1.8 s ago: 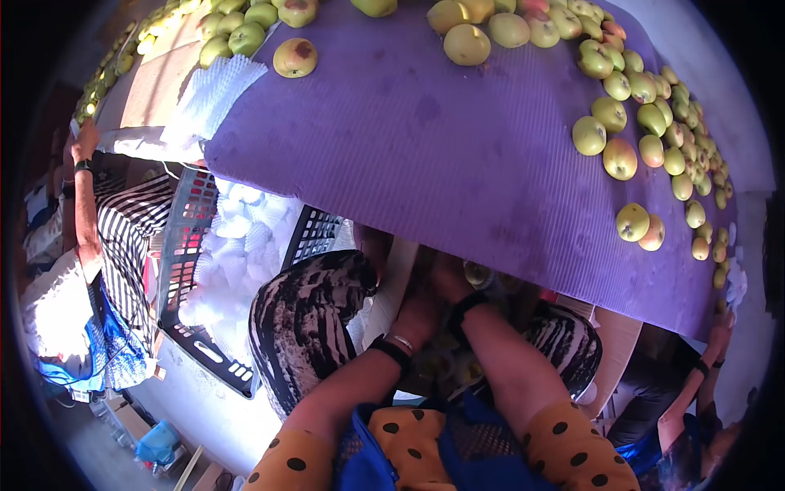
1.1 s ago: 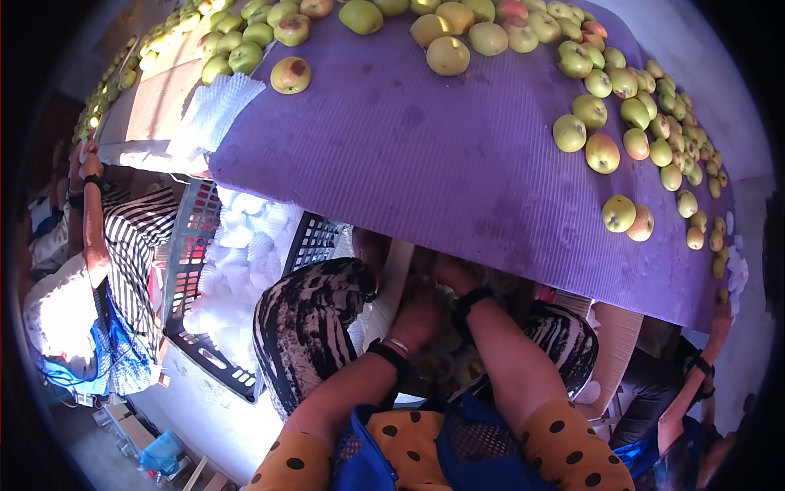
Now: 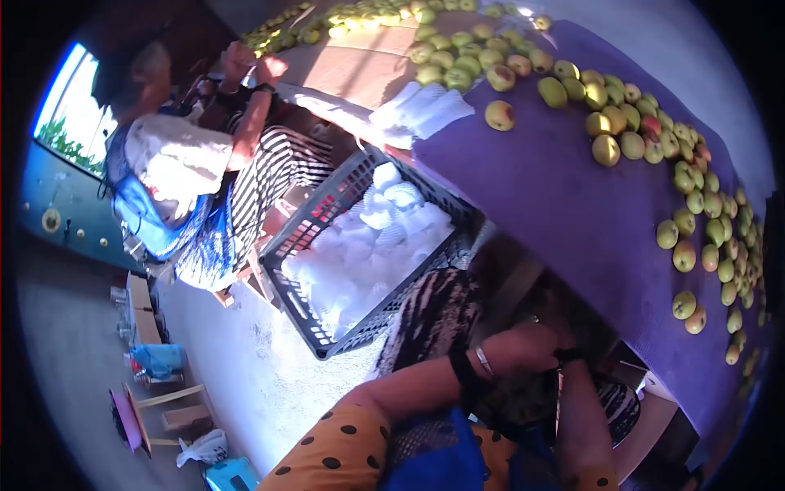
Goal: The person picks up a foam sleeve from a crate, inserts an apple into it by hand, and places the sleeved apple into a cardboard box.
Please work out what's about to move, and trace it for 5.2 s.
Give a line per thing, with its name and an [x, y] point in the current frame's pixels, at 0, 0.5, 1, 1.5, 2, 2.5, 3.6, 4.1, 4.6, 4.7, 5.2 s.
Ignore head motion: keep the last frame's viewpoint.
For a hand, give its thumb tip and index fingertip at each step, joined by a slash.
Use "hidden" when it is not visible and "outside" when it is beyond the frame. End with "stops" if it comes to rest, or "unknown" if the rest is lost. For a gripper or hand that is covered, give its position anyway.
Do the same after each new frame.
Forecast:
white foam net sleeve: hidden hidden hidden [418, 206] [398, 217] [389, 243] [555, 382] stops
left hand: [550, 364]/[542, 357] [328, 256]/[332, 261] [404, 224]/[402, 225] [414, 212]/[417, 203] [395, 223]/[393, 221] [386, 224]/[397, 218] [543, 397]/[552, 381] [536, 386]/[545, 378] [551, 373]/[555, 375] [550, 368]/[555, 372] [552, 368]/[560, 370]
right hand: [537, 311]/[549, 290] [542, 365]/[544, 357] [542, 359]/[546, 348] [541, 361]/[546, 351] [530, 355]/[534, 345] [537, 360]/[542, 355] [547, 393]/[563, 381] [544, 391]/[556, 378] [559, 391]/[566, 380] [558, 389]/[565, 378] [573, 384]/[573, 374]

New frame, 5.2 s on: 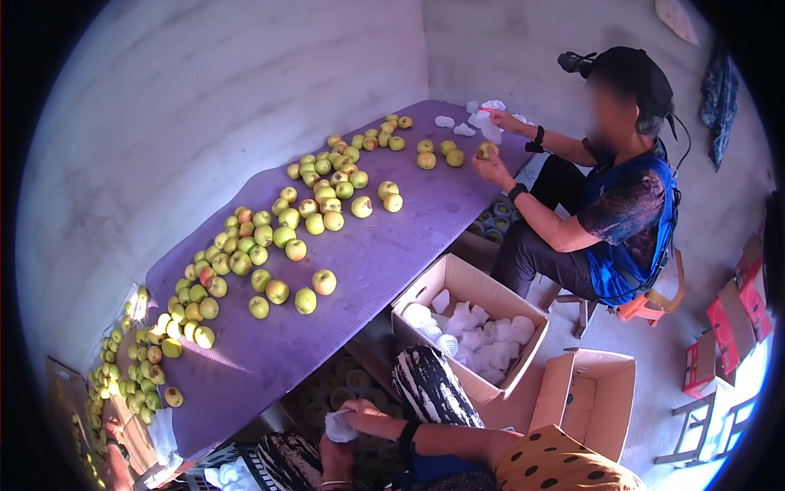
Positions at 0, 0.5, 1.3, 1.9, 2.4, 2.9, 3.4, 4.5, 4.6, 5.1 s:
white foam net sleeve: [340, 426] [342, 423] [334, 432] [334, 438] [335, 442] hidden hidden [343, 441] stops
left hand: [335, 425]/[342, 417] [321, 424]/[333, 411] [331, 430]/[326, 419] [316, 427]/[315, 423] [315, 428]/[317, 426] [301, 429]/[319, 446] [311, 431]/[324, 447] [329, 446]/[331, 434] [329, 444]/[330, 436] [325, 439]/[328, 436]
right hand: [342, 415]/[340, 411] [345, 403]/[339, 410] [341, 406]/[345, 402] [336, 447]/[352, 450] [351, 457]/[343, 451] [335, 448]/[340, 445] [333, 449]/[333, 450] [354, 441]/[356, 435] [356, 441]/[358, 434] [351, 445]/[353, 437]

